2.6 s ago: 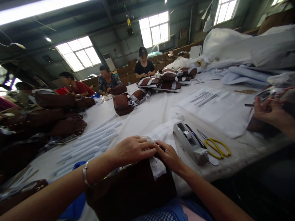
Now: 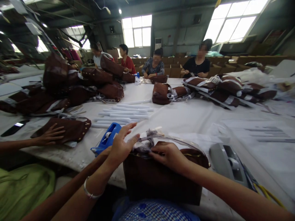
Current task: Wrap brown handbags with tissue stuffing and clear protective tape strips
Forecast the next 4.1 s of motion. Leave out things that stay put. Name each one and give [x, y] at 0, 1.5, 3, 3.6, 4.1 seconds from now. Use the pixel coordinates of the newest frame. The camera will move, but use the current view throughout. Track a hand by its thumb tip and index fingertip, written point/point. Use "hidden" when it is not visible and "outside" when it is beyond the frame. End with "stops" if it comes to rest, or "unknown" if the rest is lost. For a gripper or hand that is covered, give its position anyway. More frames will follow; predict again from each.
brown leather handbag: [164, 173] [171, 176] [160, 143] [157, 144] [154, 147]
left hand: [138, 137]/[136, 126] [129, 147]/[131, 146] [144, 152]/[151, 151] [143, 154]/[149, 153] [140, 160]/[153, 155]
right hand: [150, 155]/[148, 155] [160, 149]/[155, 151] [178, 157]/[171, 154] [174, 158]/[169, 156] [178, 161]/[169, 157]

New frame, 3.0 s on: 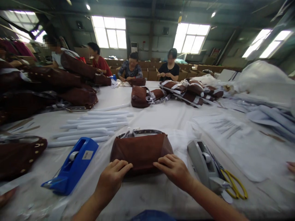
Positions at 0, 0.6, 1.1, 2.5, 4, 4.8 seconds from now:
brown leather handbag: [142, 153] [139, 153] [135, 159] [136, 162] [131, 160] [132, 155]
left hand: [124, 168]/[132, 164] [124, 170]/[131, 167] [119, 178]/[135, 169] [122, 186]/[134, 176] [121, 170]/[119, 158] [123, 165]/[118, 151]
right hand: [161, 164]/[153, 163] [158, 165]/[152, 165] [161, 168]/[153, 166] [157, 173]/[148, 176] [148, 160]/[151, 147] [153, 147]/[162, 136]

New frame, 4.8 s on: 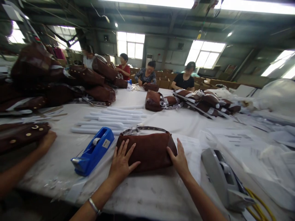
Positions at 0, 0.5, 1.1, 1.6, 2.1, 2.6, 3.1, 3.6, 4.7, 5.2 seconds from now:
brown leather handbag: [147, 151] [147, 152] [149, 155] [150, 165] [148, 162] [148, 161] [148, 161] [148, 161] [147, 157] [147, 156]
white rolled tissue tube: hidden hidden hidden hidden hidden hidden hidden hidden [118, 117] [168, 210]
left hand: [137, 160]/[134, 144] [136, 160]/[133, 144] [148, 171]/[153, 159] [152, 176]/[159, 165] [155, 182]/[162, 172] [152, 181]/[160, 172] [154, 185]/[160, 178] [151, 180]/[160, 170] [145, 169]/[152, 161] [138, 170]/[153, 162]
right hand: [167, 147]/[177, 138] [171, 158]/[175, 150] [149, 174]/[141, 165] [137, 216]/[137, 213] [164, 165]/[165, 150] [161, 161]/[159, 148] [145, 172]/[140, 156] [179, 160]/[179, 151] [146, 122]/[144, 118] [194, 179]/[186, 174]

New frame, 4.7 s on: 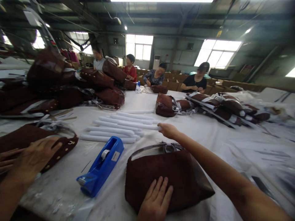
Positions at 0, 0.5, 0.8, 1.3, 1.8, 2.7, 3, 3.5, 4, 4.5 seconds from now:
brown leather handbag: [166, 181] [166, 180] [167, 178] [165, 181] [168, 185] [180, 165] [167, 184] [164, 187] [161, 183] [160, 184]
white rolled tissue tube: [129, 124] outside [176, 208] [184, 204] [187, 206] [172, 181] [181, 212] outside hidden hidden
left hand: [165, 199]/[173, 187] [156, 200]/[174, 190] [158, 200]/[175, 190] [164, 206]/[177, 193] [167, 207]/[179, 194] outside/[198, 209] outside/[173, 213] [152, 220]/[161, 210] outside/[153, 215] [163, 212]/[178, 202]
right hand: [160, 131]/[158, 127] outside/[224, 216] [217, 208]/[207, 196] [226, 219]/[226, 210] [199, 209]/[190, 201] [185, 187]/[186, 167] [160, 213]/[153, 198] [195, 215]/[184, 208] [192, 206]/[181, 203] [195, 210]/[184, 206]

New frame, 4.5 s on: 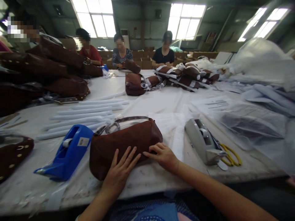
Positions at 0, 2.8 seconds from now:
brown leather handbag: [125, 147] [113, 135]
left hand: [131, 165]/[141, 154] [117, 151]/[112, 138]
right hand: [154, 154]/[145, 154] [166, 155]/[162, 141]

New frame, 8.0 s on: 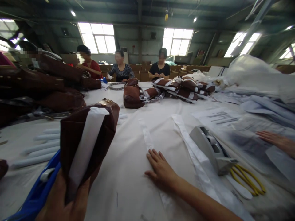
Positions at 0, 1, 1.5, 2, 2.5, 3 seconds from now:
brown leather handbag: [88, 147] [150, 184] [145, 181] [139, 189] [139, 187] hidden
white rolled tissue tube: [85, 149] hidden hidden [150, 214] [152, 218] hidden
translucent white wrapping strip: [151, 153] [155, 131] [141, 126] [137, 129] [154, 136] hidden
left hand: [89, 178]/[65, 168] [155, 219]/[165, 202] [156, 214]/[162, 198] outside/[153, 209] outside/[153, 209] unknown
right hand: [146, 172]/[146, 154] [166, 144]/[158, 147] [147, 143]/[144, 144] [152, 145]/[150, 148] [165, 145]/[164, 147] unknown

